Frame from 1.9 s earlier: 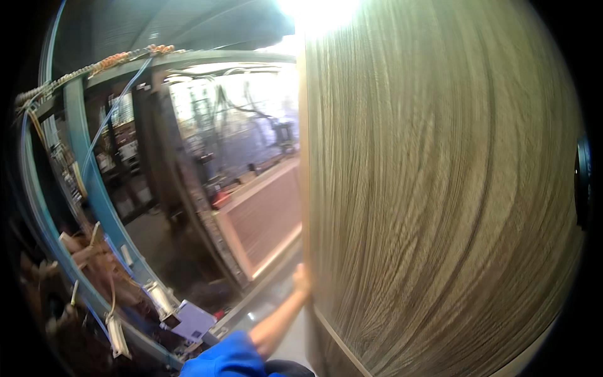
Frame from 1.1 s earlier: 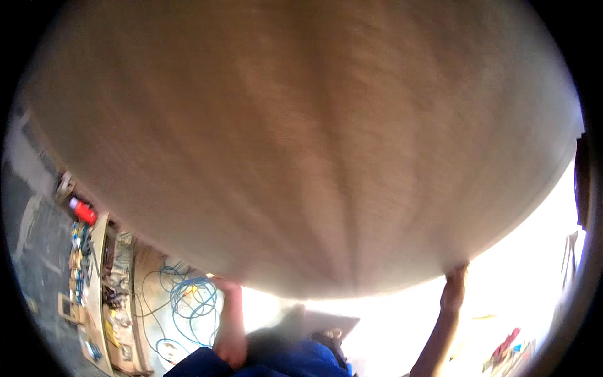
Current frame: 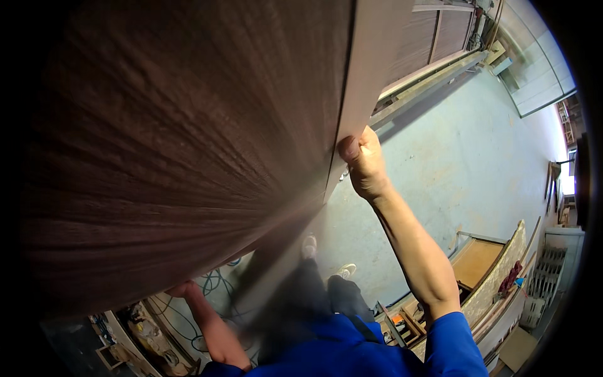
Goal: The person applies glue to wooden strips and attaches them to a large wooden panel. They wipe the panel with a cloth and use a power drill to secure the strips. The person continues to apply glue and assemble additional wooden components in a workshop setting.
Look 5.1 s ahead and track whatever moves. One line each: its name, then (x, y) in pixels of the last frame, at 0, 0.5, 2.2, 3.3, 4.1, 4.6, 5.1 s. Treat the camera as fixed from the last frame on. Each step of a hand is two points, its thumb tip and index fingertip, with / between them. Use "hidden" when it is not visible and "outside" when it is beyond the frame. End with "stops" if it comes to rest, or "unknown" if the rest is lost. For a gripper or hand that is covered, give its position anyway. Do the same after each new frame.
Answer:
dark red cloth: (510, 278) (510, 278) (510, 278) (486, 319) (441, 372) stops
blue glue cup with red brush: (520, 281) (520, 281) (520, 281) (520, 281) (510, 292) (452, 366) outside
left hand: (156, 276)/(153, 266) (153, 269)/(154, 259) (428, 283)/(424, 280) (486, 325)/(486, 323) (506, 289)/(508, 284) (441, 359)/(445, 357) outside
right hand: (349, 141)/(326, 116) (341, 134)/(322, 109) (334, 361)/(331, 362) (488, 326)/(494, 329) (441, 352)/(442, 354) (417, 363)/(418, 372) (400, 369)/(398, 370)

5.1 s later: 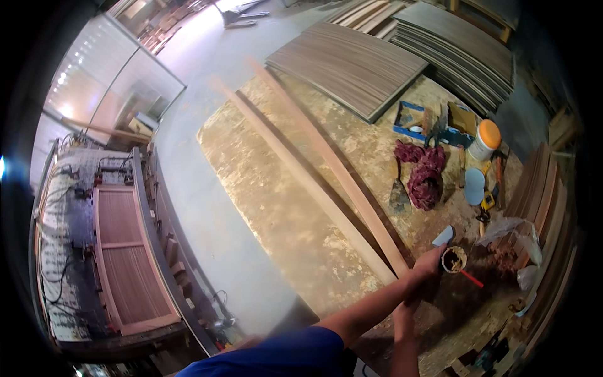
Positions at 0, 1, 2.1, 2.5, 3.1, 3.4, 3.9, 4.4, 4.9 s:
long grooved wooden strip: (303, 179) (284, 185) (301, 202) (318, 202) (327, 237) (310, 237) (280, 297) (250, 309) (228, 316)
long grooved wooden strip: (332, 160) (336, 135) (322, 184) (335, 194) (343, 229) (343, 216) (383, 277) (377, 280) (327, 187)
left hand: (445, 266)/(447, 251) (315, 285)/(313, 283) (343, 245)/(311, 238) (340, 254)/(322, 244) (364, 332)/(345, 325) (355, 341)/(344, 333) outside outside outside
right hand: (401, 284)/(412, 277) (397, 278)/(411, 263) (341, 300)/(355, 279) (355, 310)/(367, 295) (377, 345)/(388, 335) (388, 331)/(400, 322) (382, 323)/(393, 312) (374, 349)/(376, 334) outside

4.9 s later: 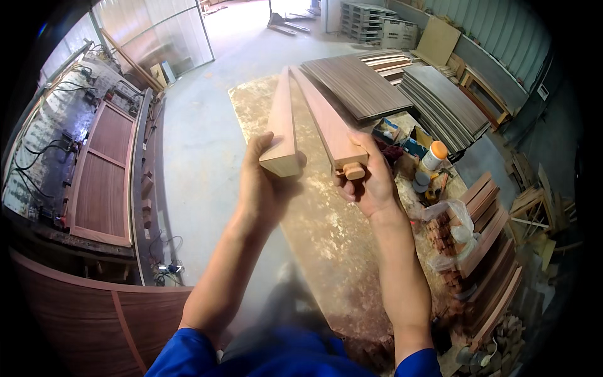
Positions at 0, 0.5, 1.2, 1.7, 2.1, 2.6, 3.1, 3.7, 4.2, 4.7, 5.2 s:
long grooved wooden strip: (282, 118) (297, 114) (278, 168) (289, 182) (297, 186) (278, 199) (260, 212) (254, 215) stops
long grooved wooden strip: (325, 118) (333, 115) (336, 154) (337, 159) (335, 163) (335, 163) (335, 163) (306, 211) (347, 266) (351, 266) (351, 274)
left hand: (268, 134)/(288, 141) (287, 132)/(306, 143) (265, 245)/(283, 258) (310, 273)/(318, 282) (304, 213)/(310, 221) (300, 202)/(304, 206) (285, 200)/(275, 209) (312, 178)/(313, 184) (344, 249)/(344, 254) (344, 265)/(352, 253) (349, 270)/(356, 268)
right hand: (357, 128)/(339, 157) (360, 121)/(343, 149) (361, 250)/(367, 252) (349, 243)/(358, 237) (319, 270)/(328, 254) (328, 313)/(337, 298) (346, 265)/(360, 258) (327, 325)/(341, 315) (402, 361)/(404, 359) (402, 363)/(404, 362) (405, 371)/(408, 368)

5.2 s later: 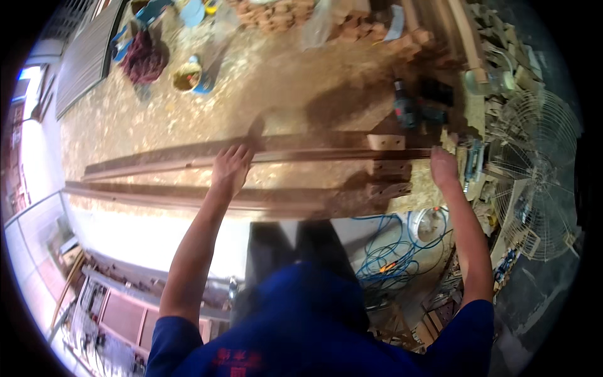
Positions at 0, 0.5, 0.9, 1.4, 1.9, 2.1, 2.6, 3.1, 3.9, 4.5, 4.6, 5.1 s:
long grooved wooden strip: (193, 201) (172, 203) (189, 189) (187, 192) (223, 179) stops
long grooved wooden strip: (259, 156) (240, 166) stops
left hand: (248, 166)/(248, 156) (203, 205)/(191, 200) (205, 191)/(198, 184) (210, 199)/(203, 187) (315, 156)/(314, 152) (371, 93)/(367, 92) (405, 39)/(390, 44) (404, 41)/(389, 42) (407, 49)/(395, 50) (394, 48)/(379, 47) (395, 45)/(383, 46) (401, 47)/(392, 50)
right hand: (434, 156)/(433, 149) (312, 210)/(311, 201) (335, 189)/(333, 183) (342, 188)/(345, 187) (408, 47)/(411, 42) (406, 34)/(406, 33) (412, 59)/(413, 59) (440, 66)/(446, 65) (444, 64)/(448, 56) (457, 74)/(465, 70) (473, 73)/(480, 68) (443, 64)/(439, 69)

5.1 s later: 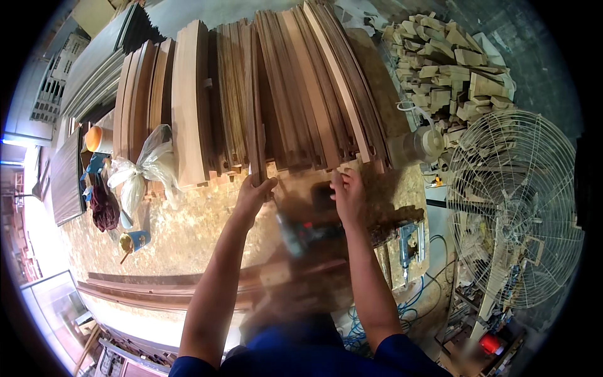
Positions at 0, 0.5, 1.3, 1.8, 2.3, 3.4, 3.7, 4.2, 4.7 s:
short grooved wooden rail: (253, 108) (255, 103) (253, 109) (253, 109) (258, 115) (231, 127) (231, 122) (234, 124) (234, 127)
short grooved wooden rail: (314, 90) (312, 88) (334, 124) (322, 133) (289, 136) (246, 130) (249, 123) (252, 130) (252, 130)
left hand: (275, 178)/(270, 180) (278, 183)/(272, 182) (370, 204)/(346, 188) (346, 202)/(322, 183) (281, 194)/(262, 186) (247, 188)/(246, 191) (243, 170)/(245, 170) (230, 177)/(247, 177) (237, 177)/(247, 179)
right hand: (332, 173)/(336, 173) (325, 172)/(337, 173) (350, 277)/(374, 242) (326, 250)/(338, 221) (300, 243)/(308, 222) (254, 202)/(268, 190) (263, 194)/(273, 188) (398, 160)/(404, 153) (385, 135)/(379, 149)

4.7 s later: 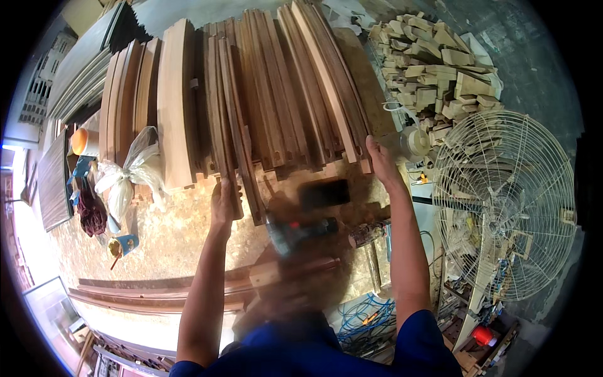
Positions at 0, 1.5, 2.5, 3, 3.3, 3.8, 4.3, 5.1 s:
short grooved wooden rail: (220, 127) (284, 98) (266, 89) hidden hidden hidden hidden hidden
short grooved wooden rail: (239, 132) (239, 132) (236, 120) (254, 99) (309, 86) (326, 72) (328, 96) (328, 96)
short grooved wooden rail: (349, 87) (356, 105) (339, 104) (321, 108) (369, 91) (390, 102) (370, 107) (343, 122)
left hand: (224, 178)/(234, 180) (306, 186)/(281, 164) (268, 191)/(250, 187) (281, 176)/(265, 170) (333, 145)/(308, 134) (354, 136)/(330, 106) (279, 158)/(268, 156) (305, 132)/(274, 104)
right hand: (372, 136)/(366, 149) (362, 190)/(360, 196) (351, 214)/(351, 216) (337, 216)/(337, 222) (371, 216)/(370, 213) (381, 222)/(375, 218) (369, 226)/(365, 223) (353, 235)/(353, 234)

